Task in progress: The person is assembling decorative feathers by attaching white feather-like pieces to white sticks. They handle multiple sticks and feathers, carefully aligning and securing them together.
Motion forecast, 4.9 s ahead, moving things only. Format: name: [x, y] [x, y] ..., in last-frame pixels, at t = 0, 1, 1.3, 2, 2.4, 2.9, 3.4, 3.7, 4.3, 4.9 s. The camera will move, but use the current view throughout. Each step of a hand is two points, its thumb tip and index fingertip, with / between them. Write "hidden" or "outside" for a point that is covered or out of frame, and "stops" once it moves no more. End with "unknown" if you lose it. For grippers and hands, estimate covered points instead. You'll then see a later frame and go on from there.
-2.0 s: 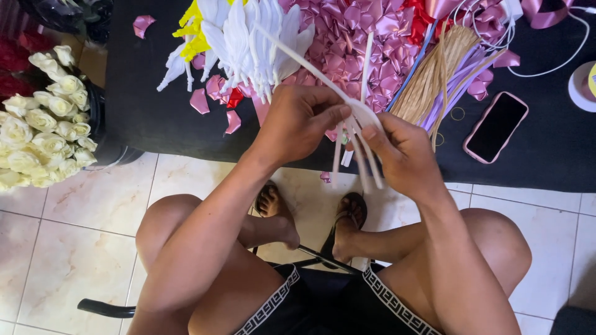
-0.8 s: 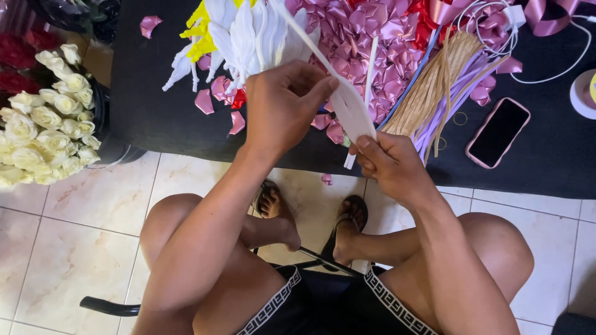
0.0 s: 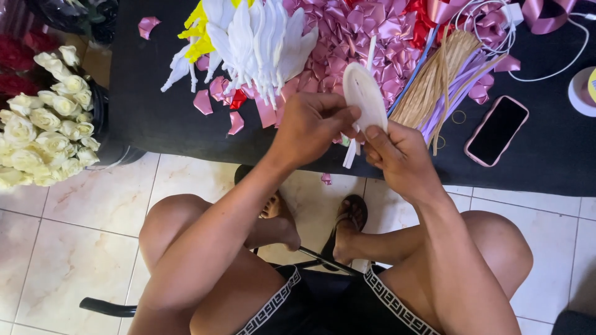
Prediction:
white pipe-cleaner petal: [365, 100] [353, 106] [345, 98] [347, 121] [355, 109] [363, 143] [354, 140] [355, 139] [367, 139] [369, 139]
left hand: [357, 111]/[361, 116] [329, 72]/[334, 74] [313, 63]/[320, 66] [335, 84]/[336, 88] [307, 71]/[302, 47] [375, 147]/[383, 141] [374, 150]/[381, 131] [374, 145]/[383, 130] [372, 141]/[376, 129] [370, 137]/[378, 136]
right hand: [369, 126]/[358, 145] [368, 130]/[367, 159] [372, 125]/[364, 150] [359, 154]/[349, 181] [386, 128]/[382, 156] [385, 138]/[374, 162] [386, 135]/[380, 153] [388, 132]/[384, 155] [387, 127]/[382, 153] [381, 132]/[374, 148]

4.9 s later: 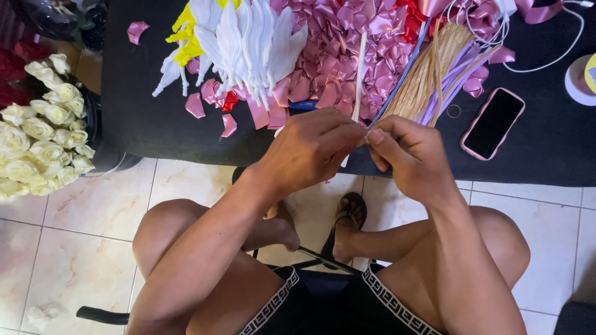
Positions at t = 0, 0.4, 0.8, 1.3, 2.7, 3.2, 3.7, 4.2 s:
white pipe-cleaner petal: [359, 139] [367, 131] [366, 125] [363, 128] [369, 129] [366, 130] [365, 144] [374, 132]
left hand: [359, 136]/[368, 135] [353, 129]/[362, 126] [349, 125]/[361, 125] [345, 125]/[355, 123] [345, 126]/[360, 128] [348, 126]/[358, 130] [354, 139]/[358, 141] [362, 135]/[368, 132]
right hand: [371, 131]/[364, 147] [392, 118]/[375, 124] [374, 125]/[379, 124] [374, 120]/[375, 128] [387, 128]/[389, 132] [372, 130]/[380, 139] [367, 144]/[371, 147] [363, 133]/[367, 142]

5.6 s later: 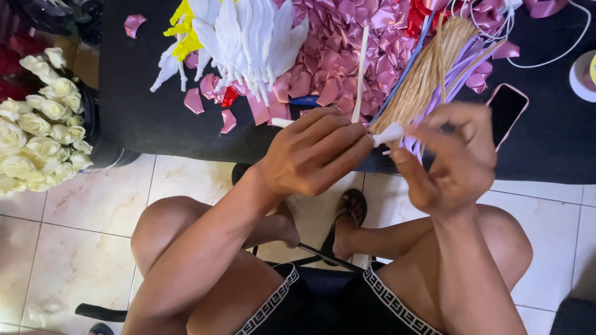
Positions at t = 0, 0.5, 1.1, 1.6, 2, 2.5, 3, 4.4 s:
white pipe-cleaner petal: [384, 136] [378, 133] [371, 115] [375, 112] [382, 120] [370, 130] [354, 151] [368, 132]
left hand: [365, 143]/[369, 139] [361, 143]/[367, 135] [363, 121]/[370, 106] [362, 118]/[370, 112] [370, 122]/[375, 115] [362, 130]/[371, 125] [365, 130]/[376, 149] [354, 128]/[352, 157]
right hand: [401, 146]/[409, 129] [389, 137]/[392, 125] [384, 133]/[387, 114] [371, 132]/[374, 115] [383, 116]/[389, 100] [382, 120]/[385, 123] [383, 120]/[383, 126] [383, 130]/[387, 134]

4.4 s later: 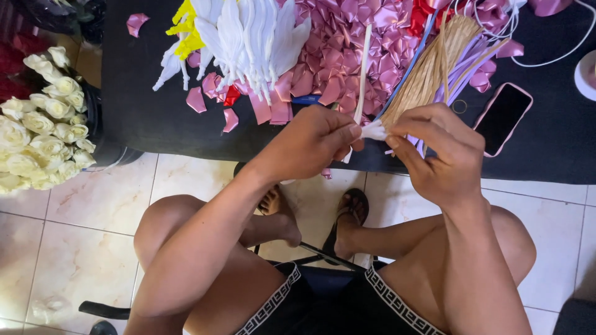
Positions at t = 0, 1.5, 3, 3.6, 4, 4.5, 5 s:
white pipe-cleaner petal: [371, 131] [380, 146] [372, 139] [373, 152] [394, 57] [359, 67] [392, 81]
left hand: [356, 127]/[355, 157] [368, 144]/[366, 168] [363, 135]/[361, 147] [364, 150]/[355, 154] [343, 107]/[333, 95] [361, 117]/[363, 122] [358, 125]/[368, 131]
right hand: [386, 129]/[390, 133] [377, 142]/[374, 150] [381, 131]/[377, 130] [373, 152]/[379, 170] [395, 111]/[390, 123] [366, 130]/[361, 139] [365, 140]/[359, 140]

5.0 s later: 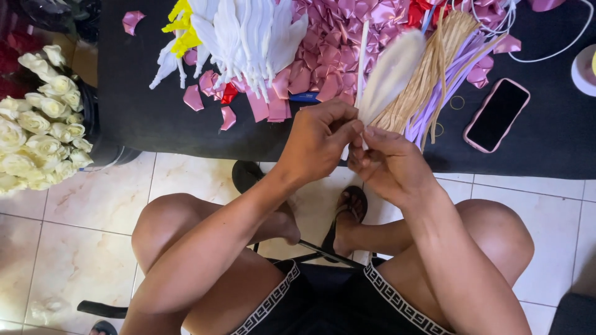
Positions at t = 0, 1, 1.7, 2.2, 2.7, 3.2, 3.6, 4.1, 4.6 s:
white pipe-cleaner petal: [389, 76] [391, 84] [404, 95] [400, 100] [406, 101] [401, 102] [407, 101] [395, 109] [395, 104]
left hand: [356, 121]/[366, 127] [363, 133]/[364, 142] [363, 139]/[366, 150] [368, 130]/[370, 140] [366, 131]/[364, 146] [365, 135]/[356, 151] [368, 131]/[361, 155] [360, 138]/[354, 162] [366, 135]/[359, 157]
right hand: [363, 136]/[357, 135] [371, 112]/[369, 118] [377, 112]/[378, 111] [376, 108]/[373, 114] [364, 110]/[354, 105] [377, 93]/[349, 100] [378, 99]/[335, 119] [569, 40]/[471, 52] [361, 112]/[329, 125]

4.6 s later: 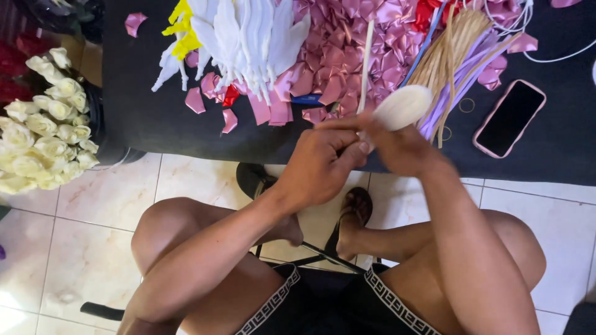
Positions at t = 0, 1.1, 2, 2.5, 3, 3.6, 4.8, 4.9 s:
white pipe-cleaner petal: [399, 110] [396, 129] [348, 147] [351, 161] [352, 162] [343, 131] [389, 102] [387, 102]
left hand: [366, 143]/[359, 165] [366, 155]/[355, 179] [354, 112]/[371, 118] [364, 124]/[373, 137] [368, 133]/[377, 139] [350, 103]/[353, 98] [347, 124]/[363, 133] [350, 124]/[365, 138]
right hand: [362, 118]/[330, 129] [416, 97]/[395, 67] [374, 100]/[351, 92] [376, 110]/[356, 117] [361, 110]/[355, 113] [338, 125]/[346, 124] [356, 108]/[330, 102] [359, 108]/[334, 102]

